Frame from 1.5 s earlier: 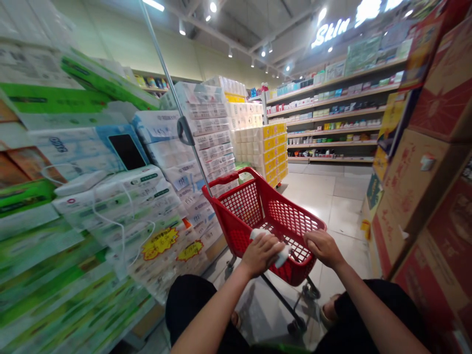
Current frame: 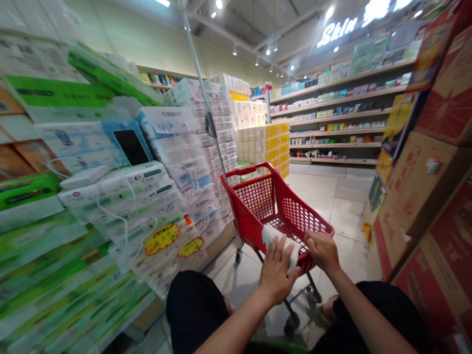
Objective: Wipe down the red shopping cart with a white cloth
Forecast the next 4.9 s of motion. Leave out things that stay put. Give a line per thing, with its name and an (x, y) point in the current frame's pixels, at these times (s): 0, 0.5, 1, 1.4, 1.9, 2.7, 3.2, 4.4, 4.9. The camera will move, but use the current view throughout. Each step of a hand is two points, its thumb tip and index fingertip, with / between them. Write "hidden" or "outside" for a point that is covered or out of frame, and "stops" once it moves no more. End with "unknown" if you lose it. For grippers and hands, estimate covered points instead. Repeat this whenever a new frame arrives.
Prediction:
red shopping cart: (275, 219) (271, 218) (266, 215) (267, 214) (267, 216) (266, 216) (265, 214) (269, 213) (265, 216)
white cloth: (280, 245) (255, 243) (257, 242) (270, 246) (239, 238) (238, 239) (267, 244) (268, 249) (292, 246)
left hand: (298, 269)/(293, 244) (261, 256)/(267, 243) (271, 261)/(275, 240) (285, 262)/(289, 241) (246, 251)/(249, 235) (240, 251)/(247, 234) (282, 258)/(284, 239) (273, 250)/(269, 235) (273, 256)/(267, 255)
right hand: (310, 238)/(308, 244) (295, 246)/(288, 237) (289, 256)/(286, 234) (291, 256)/(287, 234) (291, 257)/(285, 234) (293, 256)/(285, 235) (295, 258)/(288, 233) (274, 251)/(267, 242) (303, 241)/(295, 236)

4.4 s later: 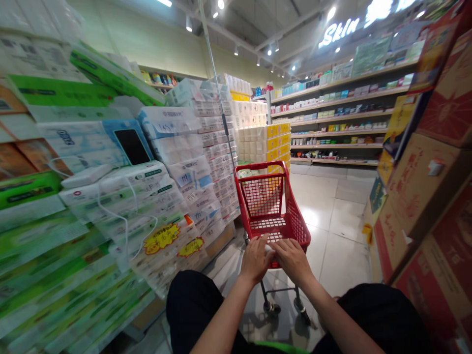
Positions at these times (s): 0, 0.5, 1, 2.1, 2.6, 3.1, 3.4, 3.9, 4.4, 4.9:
red shopping cart: (270, 214) (266, 217) (266, 223) (271, 223) (276, 226) (277, 227) (277, 226) (276, 226) (275, 224) (278, 221)
white cloth: (268, 251) (293, 247) (288, 225) (274, 231) (293, 222) (280, 241) (305, 214) (271, 245) (291, 223) (285, 237)
left hand: (273, 251)/(270, 237) (274, 258)/(267, 256) (263, 263)/(255, 265) (244, 246)/(246, 243) (262, 262)/(258, 257) (262, 261)/(258, 258) (264, 261)/(260, 258) (262, 260)/(260, 255) (272, 256)/(267, 237) (262, 277)/(261, 236)
right hand: (275, 253)/(268, 243) (304, 242)/(296, 238) (294, 221)/(287, 219) (282, 229)/(280, 228) (304, 220)/(297, 212) (282, 239)/(282, 229) (308, 216)/(303, 208) (277, 246)/(272, 234) (294, 226)/(290, 217) (290, 238)/(282, 228)

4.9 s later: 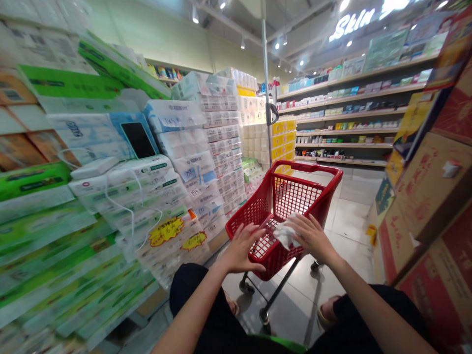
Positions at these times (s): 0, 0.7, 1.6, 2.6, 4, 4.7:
red shopping cart: (282, 218) (285, 215) (276, 216) (265, 217) (268, 222) (271, 220)
white cloth: (288, 234) (278, 248) (304, 245) (318, 232) (277, 225) (283, 227)
left hand: (264, 273)/(263, 233) (259, 248)/(254, 234) (272, 254)/(269, 247) (263, 227)/(279, 216) (265, 222)/(267, 210) (266, 224)/(268, 209)
right hand: (293, 235)/(285, 225) (282, 251)/(277, 237) (299, 253)/(296, 241) (322, 243)/(317, 229) (273, 236)/(269, 220) (271, 235)/(273, 218)

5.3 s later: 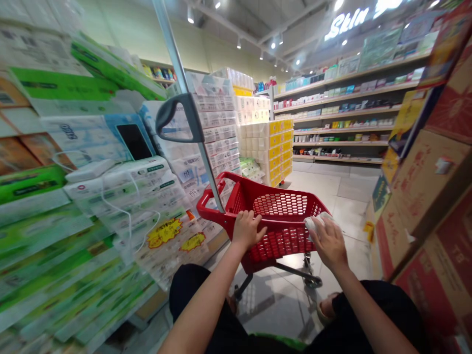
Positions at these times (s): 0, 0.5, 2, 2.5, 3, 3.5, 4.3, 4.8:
white cloth: (317, 226) (291, 225) (301, 249) (302, 249) (294, 251) (311, 226) (314, 228) (317, 221)
left hand: (265, 227)/(260, 221) (260, 226)/(258, 221) (270, 235)/(269, 238) (275, 237)/(268, 237) (271, 236)/(264, 237) (280, 246)/(268, 238) (286, 250)/(273, 240) (288, 251)/(274, 243)
right hand: (311, 232)/(311, 218) (293, 236)/(290, 220) (313, 242)/(304, 234) (298, 253)/(298, 243) (302, 253)/(293, 243) (318, 233)/(311, 226) (323, 234)/(316, 224) (327, 223)/(325, 217)

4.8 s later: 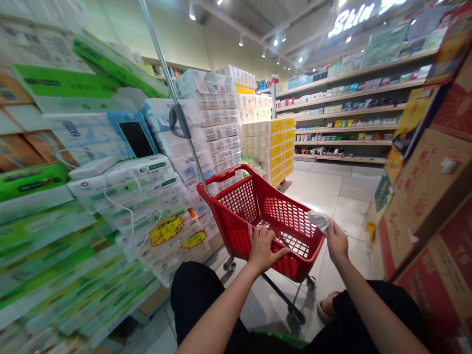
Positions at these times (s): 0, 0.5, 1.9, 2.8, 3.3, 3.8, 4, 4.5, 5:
red shopping cart: (260, 221) (263, 221) (264, 214) (257, 212) (254, 214) (258, 214) stops
white cloth: (319, 220) (322, 223) (289, 248) (284, 243) (303, 219) (291, 241) (288, 240) (279, 242) (272, 245)
left hand: (289, 250)/(276, 242) (292, 252)/(278, 242) (280, 237)/(282, 234) (285, 253)/(279, 236) (293, 257)/(286, 246) (290, 257)/(285, 235) (290, 252)/(284, 231) (271, 239)/(268, 222) (291, 255)/(293, 248)
right hand: (330, 222)/(327, 216) (333, 228)/(332, 222) (291, 254)/(288, 239) (284, 248)/(282, 243) (309, 219)/(305, 216) (300, 245)/(294, 237) (310, 242)/(298, 232) (305, 243)/(300, 232) (295, 253)/(285, 243)

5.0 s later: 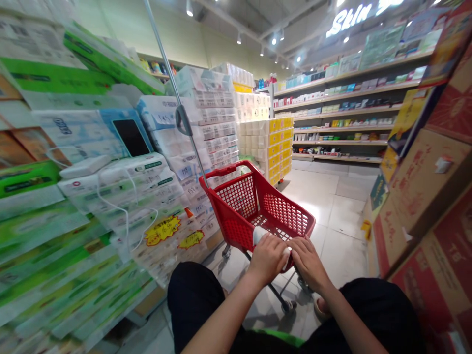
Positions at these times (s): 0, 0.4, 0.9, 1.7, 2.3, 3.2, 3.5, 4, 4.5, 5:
white cloth: (270, 245) (262, 237) (274, 244) (254, 227) (277, 241) (275, 237) (250, 223) (220, 207) (267, 234) (226, 213)
left hand: (289, 254)/(291, 247) (265, 243)/(274, 232) (296, 260)/(296, 252) (268, 233)/(265, 227) (292, 247)/(291, 237) (294, 255)/(291, 233) (259, 236)/(262, 218) (235, 217)/(231, 204) (275, 251)/(278, 230) (236, 229)/(238, 210)
right hand: (293, 252)/(283, 243) (295, 251)/(284, 245) (298, 252)/(290, 247) (287, 249)/(288, 243) (295, 248)/(297, 246) (295, 246)/(299, 248) stops

